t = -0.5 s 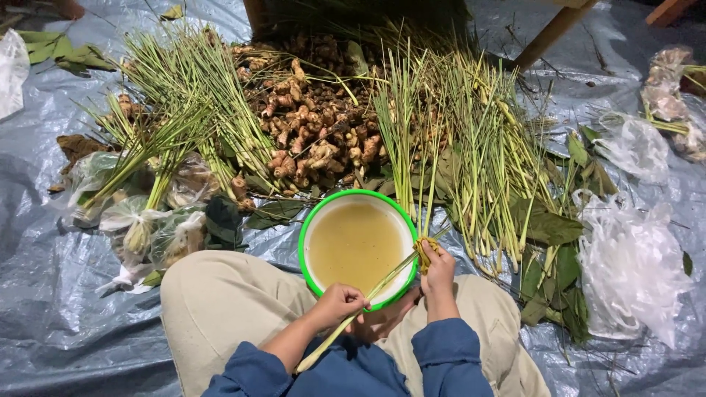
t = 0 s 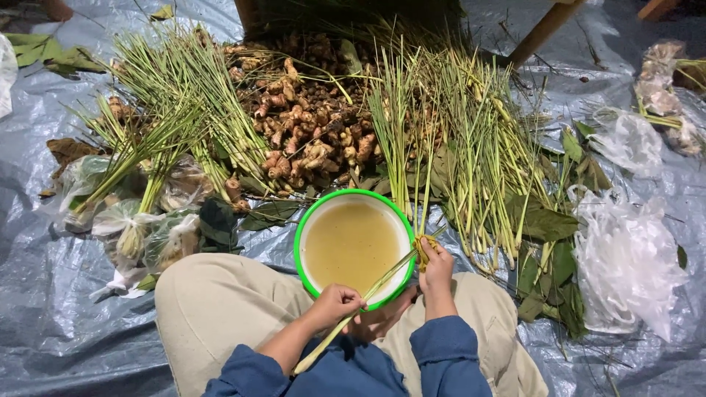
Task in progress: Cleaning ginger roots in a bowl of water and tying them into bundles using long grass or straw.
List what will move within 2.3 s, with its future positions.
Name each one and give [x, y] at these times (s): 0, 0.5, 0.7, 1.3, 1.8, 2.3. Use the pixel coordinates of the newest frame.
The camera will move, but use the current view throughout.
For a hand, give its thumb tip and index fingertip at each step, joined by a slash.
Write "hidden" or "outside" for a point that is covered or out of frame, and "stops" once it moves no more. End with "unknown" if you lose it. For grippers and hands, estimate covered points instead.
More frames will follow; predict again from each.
lemongrass stalk: [353, 314] [353, 315] [352, 317] [352, 317] [349, 318] [341, 294]
yellow-handled scissors: [425, 246] [429, 246] [431, 245] [433, 246] [447, 249] [424, 252]
left hand: [362, 304]/[365, 313] [362, 305]/[365, 313] [361, 306]/[362, 315] [363, 308]/[363, 316] [359, 307]/[362, 316] [343, 278]/[349, 283]
right hand: [426, 240]/[423, 239] [432, 240]/[430, 238] [435, 239]/[432, 238] [442, 237]/[437, 237] [461, 239]/[452, 243] [445, 240]/[434, 243]

